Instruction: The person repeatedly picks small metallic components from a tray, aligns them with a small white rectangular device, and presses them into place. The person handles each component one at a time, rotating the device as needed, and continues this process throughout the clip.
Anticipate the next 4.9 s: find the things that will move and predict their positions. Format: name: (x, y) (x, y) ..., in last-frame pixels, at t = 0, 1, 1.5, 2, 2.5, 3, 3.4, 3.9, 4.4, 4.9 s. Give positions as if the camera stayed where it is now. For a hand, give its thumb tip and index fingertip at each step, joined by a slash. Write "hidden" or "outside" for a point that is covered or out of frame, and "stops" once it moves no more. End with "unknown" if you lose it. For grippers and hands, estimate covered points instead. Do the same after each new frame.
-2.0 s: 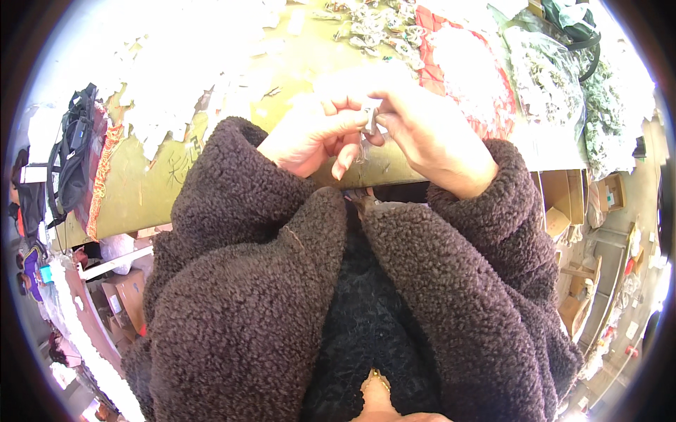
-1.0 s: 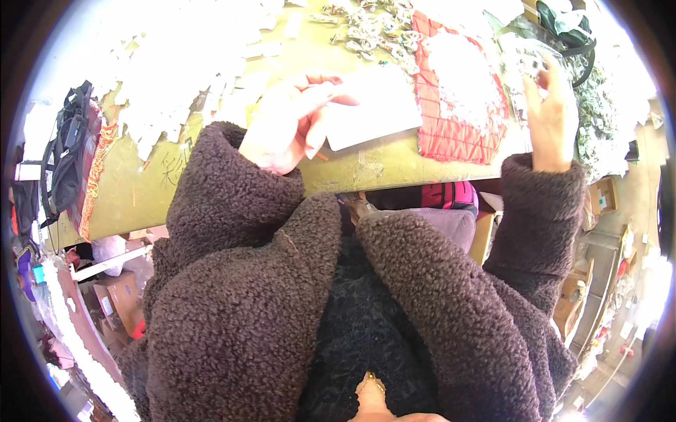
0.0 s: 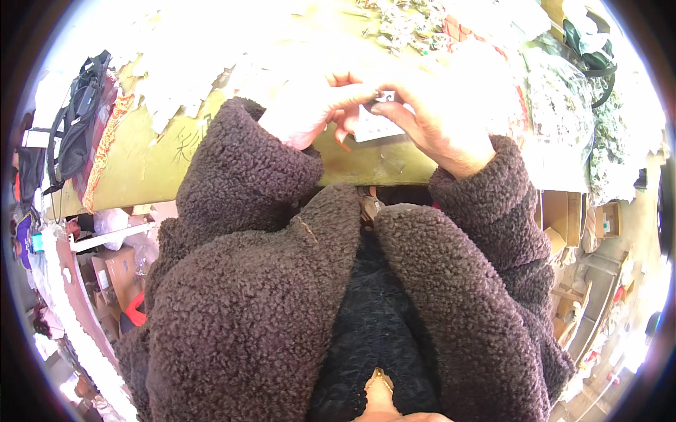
small green circuit board with coiled wire: (384, 97) (400, 127) (389, 145) (398, 117) (440, 115) (402, 105) (400, 112) (389, 103) stops
small white rectangular plastic casing: hidden hidden (323, 140) hidden hidden hidden (392, 107) (386, 95) stops
left hand: (371, 87)/(373, 90) (319, 108)/(303, 102) (331, 109)/(334, 108) (379, 127)/(390, 109) (400, 118)/(400, 116) (396, 113)/(398, 119) (400, 117)/(400, 96) (386, 91)/(395, 93) stops
right hand: (386, 105)/(381, 87) (411, 136)/(406, 127) (399, 150)/(393, 137) (405, 128)/(398, 129) (449, 118)/(440, 124) (414, 107)/(409, 104) (412, 119)/(403, 110) (404, 119)/(407, 107) (402, 113)/(403, 106) (401, 112)/(402, 105)

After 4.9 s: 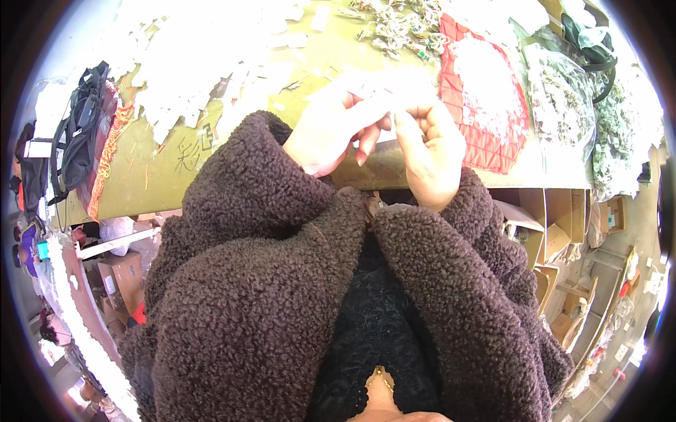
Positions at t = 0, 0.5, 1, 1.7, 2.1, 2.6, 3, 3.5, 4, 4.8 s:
small green circuit board with coiled wire: (388, 108) (361, 96) (366, 94) (362, 94) (373, 95) (374, 96) (360, 94) hidden hidden hidden
small white rectangular plastic casing: (384, 100) (357, 87) (363, 87) (362, 88) (373, 95) (375, 96) (361, 94) hidden hidden hidden
left hand: (383, 96)/(394, 98) (350, 82)/(365, 78) (355, 84)/(367, 79) (353, 78)/(366, 73) (363, 84)/(377, 85) (363, 85)/(379, 86) (349, 74)/(367, 76) (297, 59)/(333, 63) (306, 47)/(326, 50) (343, 69)/(346, 70)
right hand: (397, 116)/(398, 110) (448, 78)/(439, 64) (430, 80)/(427, 72) (410, 82)/(410, 70) (383, 96)/(378, 79) (384, 92)/(382, 82) (370, 107)/(368, 81) (404, 138)/(399, 128) (601, 170)/(603, 165) (445, 118)/(443, 108)

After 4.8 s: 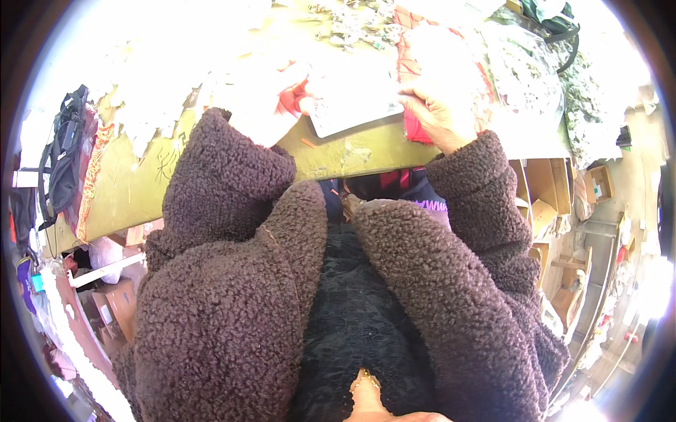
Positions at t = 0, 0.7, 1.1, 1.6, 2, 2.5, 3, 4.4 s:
small green circuit board with coiled wire: hidden (346, 102) (338, 104) (349, 123) (338, 116) (336, 97) (333, 104) (354, 115)
small white rectangular plastic casing: hidden (347, 102) (339, 104) (350, 124) (338, 118) (336, 110) (334, 102) (353, 115)
left hand: (301, 67)/(304, 67) (339, 92)/(351, 92) (330, 90)/(341, 93) (341, 118)/(355, 113) (333, 98)/(343, 97) (336, 109)/(341, 90) (322, 89)/(338, 87) (346, 100)/(357, 109)
right hand: (407, 102)/(404, 93) (361, 96)/(361, 80) (344, 103)/(336, 86) (357, 107)/(351, 96) (354, 119)/(348, 96) (351, 123)/(353, 98) (465, 116)/(465, 108) (372, 116)/(360, 102)

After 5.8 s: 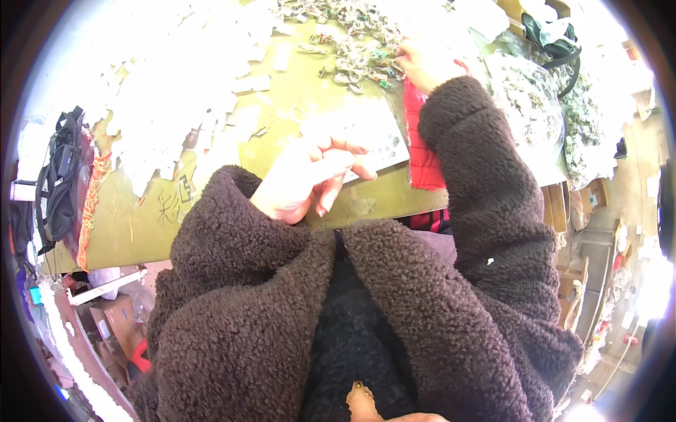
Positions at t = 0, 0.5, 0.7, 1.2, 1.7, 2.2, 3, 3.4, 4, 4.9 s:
small green circuit board with coiled wire: hidden (416, 57) (377, 119) (350, 143) (352, 161) (385, 164) (362, 144) (356, 144) (346, 144) (312, 131)
small white rectangular plastic casing: hidden hidden hidden hidden hidden hidden hidden (348, 136) (341, 135) (310, 121)
left hand: (349, 157)/(361, 152) (341, 143)/(354, 137) (328, 127)/(340, 118) (342, 144)/(348, 134) (343, 139)/(345, 143) (267, 90)/(265, 81) (350, 152)/(354, 147) (349, 143)/(348, 134) (337, 131)/(342, 128) (294, 130)/(313, 116)
right hand: (400, 54)/(404, 51) (420, 62)/(416, 62) (393, 122)/(386, 113) (363, 159)/(351, 139) (365, 166)/(359, 148) (393, 170)/(389, 158) (372, 150)/(372, 146) (365, 156)/(356, 144) (357, 153)/(362, 147) (407, 120)/(403, 111)

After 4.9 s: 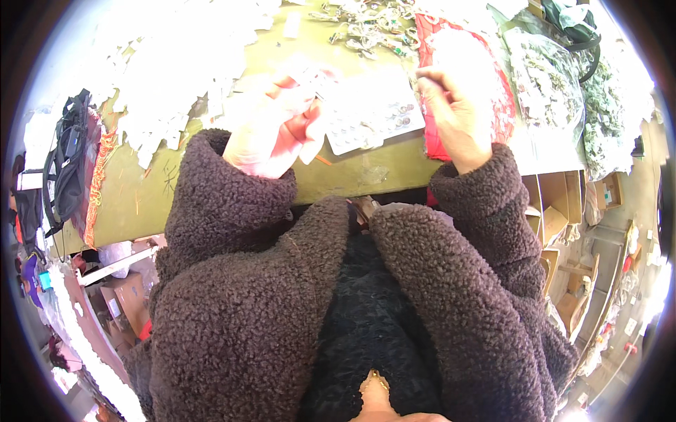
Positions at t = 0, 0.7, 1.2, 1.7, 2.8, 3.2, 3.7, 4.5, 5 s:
small green circuit board with coiled wire: (319, 93) (336, 107) (344, 114) (354, 113) (361, 113) (354, 117) (338, 101) (354, 118) (362, 123)
small white rectangular plastic casing: (317, 82) (335, 100) (344, 108) (354, 113) (361, 113) (354, 117) (338, 99) (354, 117) (362, 123)
left hand: (300, 91)/(321, 78) (321, 96)/(342, 85) (335, 100)/(349, 102) (342, 100)/(355, 101) (349, 102)/(370, 96) (343, 100)/(365, 98) (319, 88)/(332, 82) (344, 111)/(356, 107) (351, 116)/(364, 113)
right hand: (422, 87)/(418, 78) (409, 109)/(409, 101) (407, 111)/(411, 101) (362, 118)/(353, 94) (377, 111)/(371, 99) (360, 113)/(357, 99) (420, 111)/(419, 91) (414, 120)/(412, 111) (381, 124)/(368, 106)

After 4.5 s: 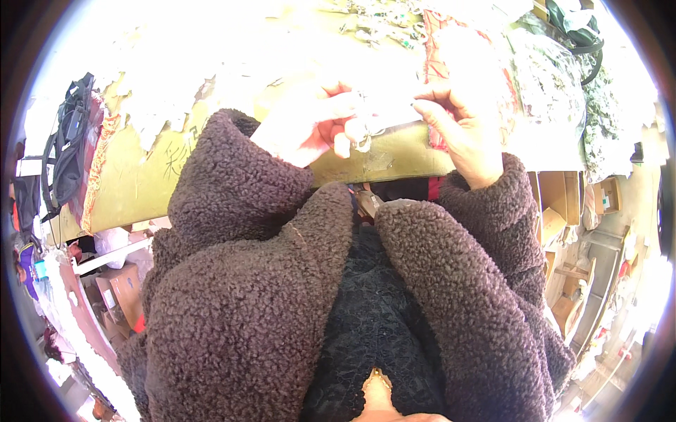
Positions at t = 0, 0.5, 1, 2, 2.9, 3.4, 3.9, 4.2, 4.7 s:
small green circuit board with coiled wire: (361, 103) (369, 108) (356, 104) hidden (303, 206) (298, 217) (315, 215) (321, 227) (331, 221)
left hand: (352, 96)/(363, 93) (359, 100)/(371, 99) (347, 88)/(356, 87) (266, 103)/(291, 102) (252, 180)/(274, 184) (249, 203)/(278, 188) (280, 196)/(303, 189) (291, 209)/(315, 198) (300, 202)/(323, 189)
right hand: (419, 108)/(417, 100) (388, 110)/(376, 92) (363, 120)/(355, 99) (373, 250)/(356, 247) (357, 201)/(358, 198) (357, 237)/(356, 233) (360, 222)/(359, 227) (397, 144)/(393, 172) (410, 133)/(408, 130)

